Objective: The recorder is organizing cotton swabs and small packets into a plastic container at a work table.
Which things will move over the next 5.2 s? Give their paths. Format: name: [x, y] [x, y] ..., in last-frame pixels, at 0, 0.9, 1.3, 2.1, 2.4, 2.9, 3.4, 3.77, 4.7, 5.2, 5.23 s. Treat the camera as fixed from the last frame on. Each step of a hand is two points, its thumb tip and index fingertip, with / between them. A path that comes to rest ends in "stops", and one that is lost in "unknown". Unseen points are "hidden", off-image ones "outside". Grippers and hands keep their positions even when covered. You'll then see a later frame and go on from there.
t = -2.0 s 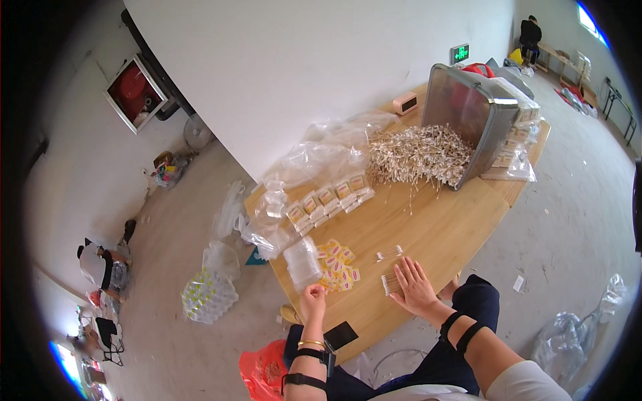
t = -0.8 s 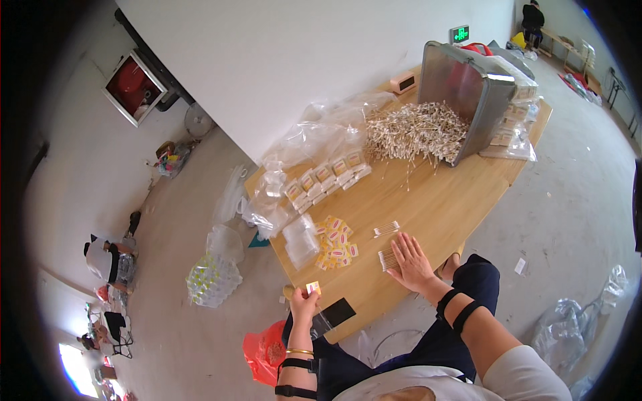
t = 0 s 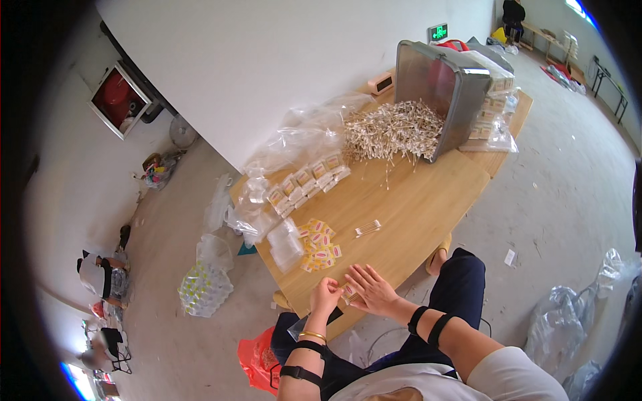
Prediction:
yellow and pink label card: [339, 289] [311, 318] [312, 319] [314, 321] [314, 322] hidden hidden hidden hidden hidden hidden
row of cotton swabs: [350, 291] [340, 301] [320, 312] [315, 321] [314, 323] [306, 324] hidden hidden hidden hidden hidden
left hand: [344, 289]/[336, 285] [318, 320]/[311, 325] [315, 318]/[309, 321] [298, 320]/[304, 324] [292, 325]/[296, 326] [368, 272]/[351, 252] [388, 255]/[372, 234] [386, 253]/[366, 232] [387, 248]/[369, 225] stops
right hand: [350, 303]/[346, 274] [343, 309]/[337, 284] [327, 321]/[320, 300] [322, 335]/[318, 305] [324, 320]/[322, 293] [390, 212]/[391, 195] [385, 191]/[382, 186] [374, 205]/[374, 203] [387, 164]/[397, 161] [393, 189]/[395, 186] [394, 189]/[395, 184]

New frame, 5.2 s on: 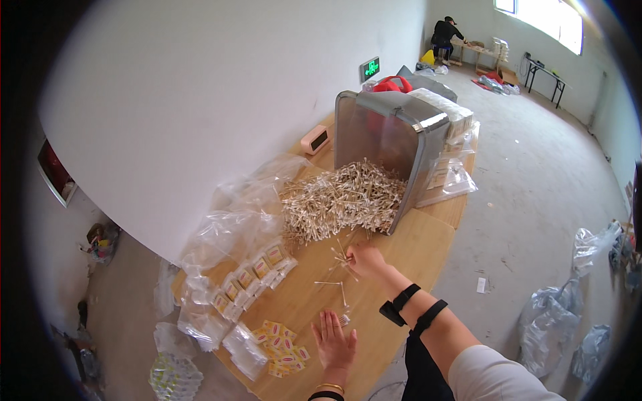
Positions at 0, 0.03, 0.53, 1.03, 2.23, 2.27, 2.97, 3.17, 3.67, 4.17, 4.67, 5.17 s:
small bunch of cotton swabs: [344, 261] [347, 260] [338, 271] [330, 275] [345, 315] [345, 315] [350, 315] [350, 315] [347, 318] stops
left hand: [354, 331]/[330, 313] [355, 331]/[332, 313] [355, 331]/[333, 312] [353, 331]/[332, 313] [354, 330]/[329, 311] [354, 330]/[329, 311] [353, 331]/[340, 313] [353, 331]/[344, 316] [344, 334]/[340, 318] [344, 330]/[335, 313] [343, 333]/[339, 317] [348, 333]/[333, 316]
right hand: [350, 264]/[351, 259] [351, 264]/[352, 258] [332, 284]/[339, 250] [327, 275]/[327, 259] [356, 312]/[352, 290] [359, 314]/[356, 291] [376, 299]/[376, 292] [365, 291]/[365, 288] [343, 302]/[338, 300] [354, 322]/[357, 314] [356, 292]/[356, 289] [350, 293]/[347, 291]

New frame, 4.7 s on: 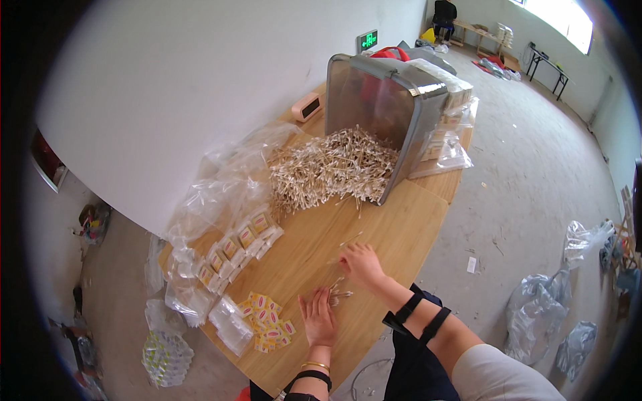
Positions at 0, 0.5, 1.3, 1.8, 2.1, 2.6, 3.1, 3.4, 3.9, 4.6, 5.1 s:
small bunch of cotton swabs: [336, 294] [333, 294] [320, 301] [331, 289] [330, 288] [329, 288] [324, 294] [323, 293] [322, 294] [324, 288] [324, 294]
left hand: [329, 307]/[325, 290] [335, 307]/[319, 289] [327, 320]/[304, 299] [340, 299]/[314, 279] [336, 302]/[310, 281] [341, 303]/[317, 281] [340, 314]/[321, 292] [328, 311]/[322, 309] [323, 312]/[319, 313] [334, 299]/[314, 276] [331, 304]/[304, 284]
right hand: [344, 264]/[343, 261] [337, 265]/[335, 263] [330, 296]/[327, 292] [329, 268]/[325, 265] [341, 261]/[335, 257] [363, 268]/[361, 256] [354, 270]/[354, 259] [353, 270]/[354, 259] [352, 272]/[354, 259] [353, 271]/[354, 259] [350, 273]/[348, 260]

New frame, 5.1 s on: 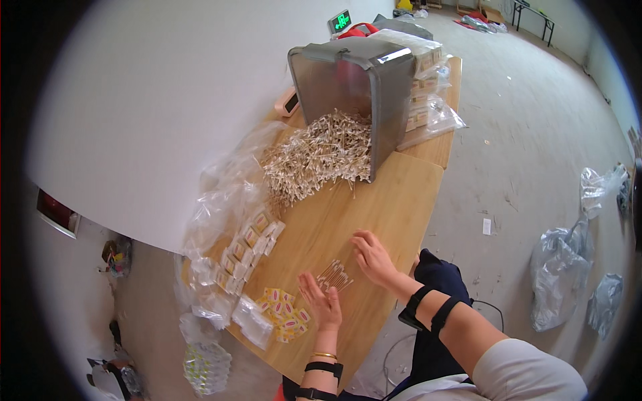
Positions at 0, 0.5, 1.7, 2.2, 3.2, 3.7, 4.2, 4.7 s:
small bunch of cotton swabs: [334, 278] [336, 278] [334, 281] [338, 281] [351, 300] stops
left hand: [342, 287]/[314, 271] [332, 278]/[303, 268] [364, 294]/[335, 281] [367, 292]/[337, 279] [372, 310]/[346, 295] [373, 309]/[346, 294] [373, 306]/[342, 292] [367, 304]/[336, 288]
right hand: [355, 254]/[351, 241] [362, 251]/[355, 238] [347, 275]/[337, 271] [348, 276]/[340, 273] [341, 275]/[330, 267] [350, 293]/[342, 292] [369, 296]/[358, 279] [368, 301]/[357, 282]

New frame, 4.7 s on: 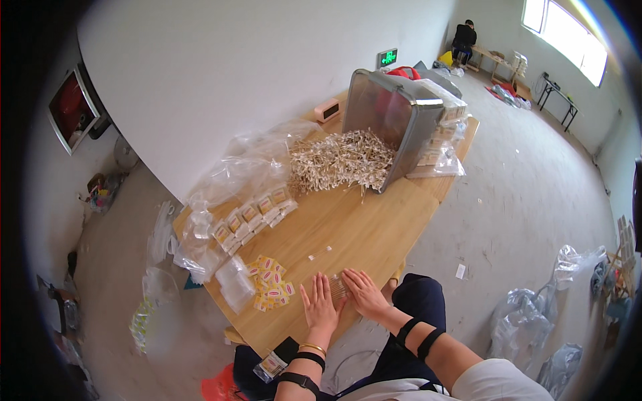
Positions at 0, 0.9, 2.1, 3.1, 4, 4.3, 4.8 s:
right hand: [348, 293]/[343, 273] [360, 289]/[358, 270] [347, 305]/[340, 285] [363, 289]/[360, 274] [386, 277]/[386, 261] stops

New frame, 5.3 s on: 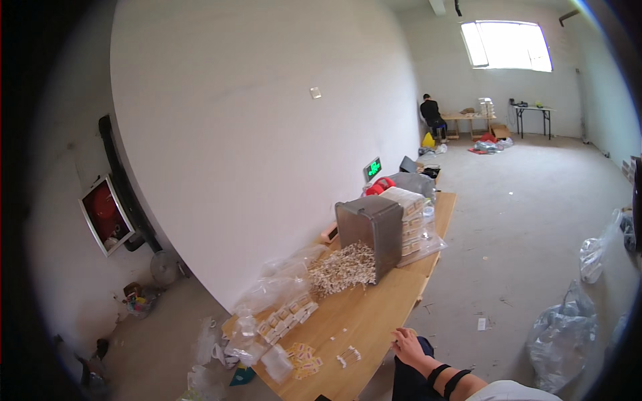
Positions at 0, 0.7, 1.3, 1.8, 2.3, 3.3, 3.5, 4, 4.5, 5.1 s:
small bunch of cotton swabs: [348, 357] [348, 357] [348, 357] [348, 357] [348, 357] [348, 357] [348, 357] [352, 357] [349, 364] [345, 372]
right hand: [393, 344]/[393, 333] [400, 343]/[401, 332] [404, 341]/[405, 330] [424, 347]/[425, 337] [466, 347]/[467, 337] [404, 352]/[403, 342] [376, 357]/[374, 346] [380, 360]/[377, 348] [378, 360]/[374, 348] [373, 367]/[368, 355]

